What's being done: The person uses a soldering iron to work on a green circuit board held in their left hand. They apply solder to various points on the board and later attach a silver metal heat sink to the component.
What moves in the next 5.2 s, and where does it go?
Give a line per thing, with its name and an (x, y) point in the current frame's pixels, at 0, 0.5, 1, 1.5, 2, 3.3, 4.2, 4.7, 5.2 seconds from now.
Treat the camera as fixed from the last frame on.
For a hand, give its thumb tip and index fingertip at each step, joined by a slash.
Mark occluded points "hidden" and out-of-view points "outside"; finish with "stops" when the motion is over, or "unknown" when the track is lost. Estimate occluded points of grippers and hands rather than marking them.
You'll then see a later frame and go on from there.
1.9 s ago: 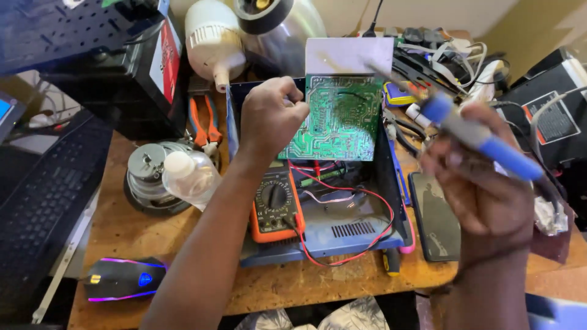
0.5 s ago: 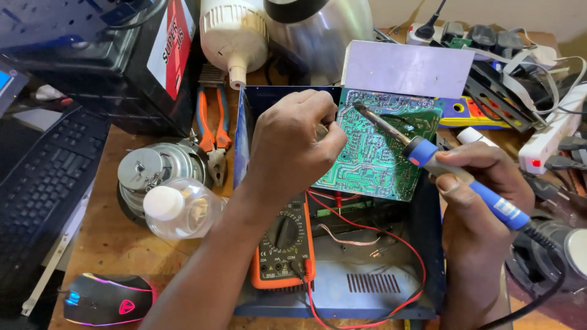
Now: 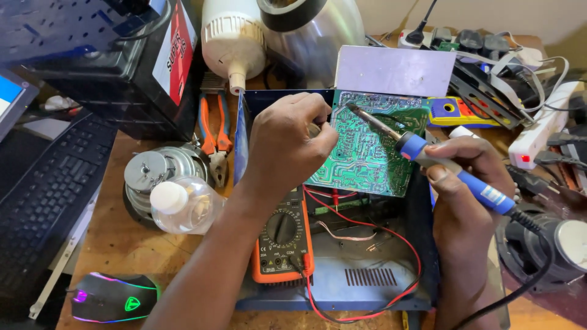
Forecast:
right hand: (436, 173)/(437, 154) (429, 176)/(431, 157) (423, 180)/(424, 159) (426, 178)/(428, 158) (432, 176)/(435, 155) (428, 175)/(431, 159) (432, 177)/(437, 159) (424, 177)/(426, 162) (432, 177)/(434, 158)

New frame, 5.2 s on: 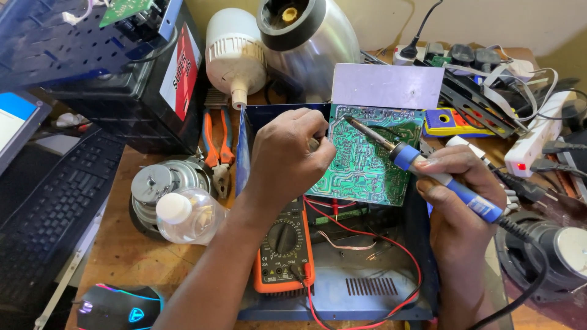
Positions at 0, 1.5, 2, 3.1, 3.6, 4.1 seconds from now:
blue and grey soldering iron: (417, 163) (405, 169) (409, 168) (429, 164) (428, 164) (418, 162)
small coil of solder wire: (314, 144) (299, 134) (302, 137) (308, 138) stops
left hand: (320, 141)/(310, 145) (305, 133)/(298, 138) (310, 133)/(304, 139) (314, 136)/(310, 139) stops
right hand: (425, 187)/(426, 169) (413, 189)/(411, 172) (416, 187)/(416, 172) (441, 184)/(442, 165) (436, 183)/(439, 164) (426, 184)/(425, 167)

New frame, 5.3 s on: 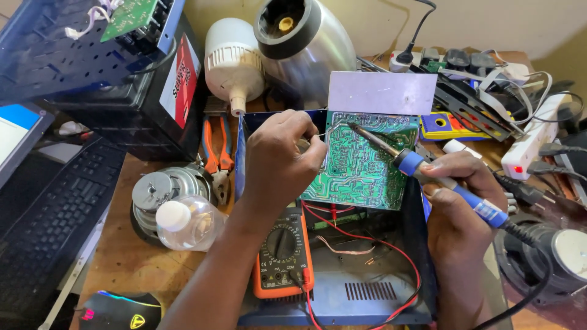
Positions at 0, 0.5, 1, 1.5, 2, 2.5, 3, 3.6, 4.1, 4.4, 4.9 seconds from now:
blue and grey soldering iron: (422, 170) (422, 170) (417, 165) (408, 166) (409, 164) (411, 163) (406, 164) (415, 164) (413, 166) (410, 165) (416, 163)
small coil of solder wire: (305, 144) (304, 144) (304, 142) (303, 140) (304, 141) (304, 127) (310, 130) stops
left hand: (311, 139)/(306, 147) (310, 141)/(305, 148) (312, 138)/(305, 144) (308, 137)/(303, 144) (310, 137)/(304, 142) (311, 128)/(304, 131) (316, 137)/(305, 135) (312, 129)/(304, 131) (313, 128)/(309, 127) stops
right hand: (432, 194)/(432, 173) (435, 195)/(433, 172) (427, 186)/(429, 165) (417, 187)/(417, 170) (418, 187)/(419, 168) (420, 187)/(422, 168) (414, 187)/(413, 170) (424, 184)/(427, 167) (419, 191)/(421, 172) (419, 188)/(420, 169) (428, 185)/(429, 165)

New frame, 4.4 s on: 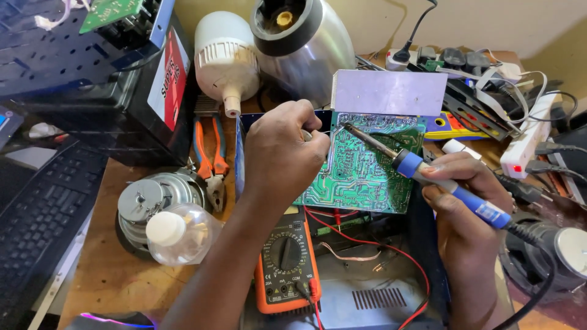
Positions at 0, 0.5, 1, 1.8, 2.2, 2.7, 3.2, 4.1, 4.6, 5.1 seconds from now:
blue and grey soldering iron: (421, 171) (427, 168) (433, 168) stops
left hand: (312, 138)/(310, 134) (316, 135)/(315, 135) (320, 132)/(316, 135) (323, 134)/(317, 138) (324, 137)/(319, 139) stops
right hand: (431, 195)/(431, 176) (440, 192)/(440, 171) (446, 190)/(446, 169) (447, 192)/(447, 171) (447, 195)/(446, 172) (445, 195)/(445, 175) (452, 190)/(452, 173) (447, 193)/(446, 171) stops

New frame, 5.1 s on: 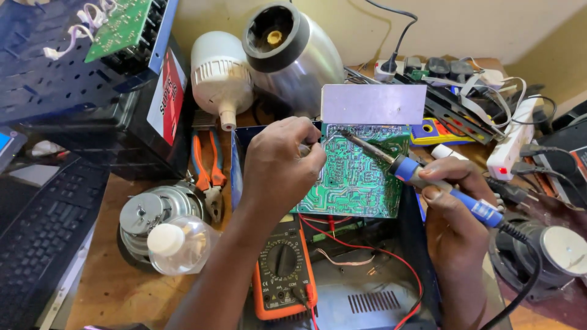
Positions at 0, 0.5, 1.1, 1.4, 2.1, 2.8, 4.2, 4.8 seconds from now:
right hand: (434, 195)/(431, 177) (434, 197)/(433, 178) (436, 191)/(434, 172) (432, 190)/(430, 171) (437, 192)/(433, 174) (437, 190)/(432, 172) (430, 190)/(427, 172) (421, 192)/(420, 176)

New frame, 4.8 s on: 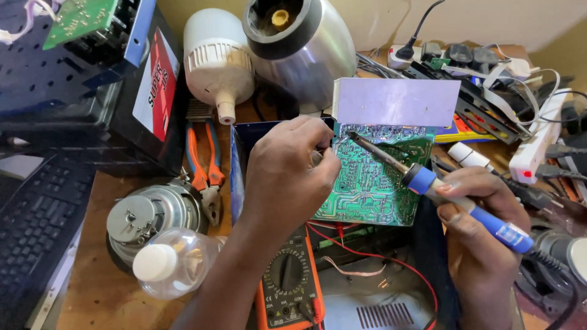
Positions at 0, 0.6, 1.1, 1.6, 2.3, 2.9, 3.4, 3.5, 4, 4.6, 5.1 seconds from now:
blue and grey soldering iron: (434, 188) (436, 190) (433, 189) (437, 192) (441, 190) (442, 189) (447, 187) stops
left hand: (324, 153)/(320, 157) (318, 149)/(319, 145) stops
right hand: (450, 214)/(449, 194) (451, 217)/(448, 196) (448, 215)/(446, 193) (459, 219)/(452, 197) (460, 215)/(455, 195) (462, 215)/(457, 193) (468, 212)/(464, 189) stops

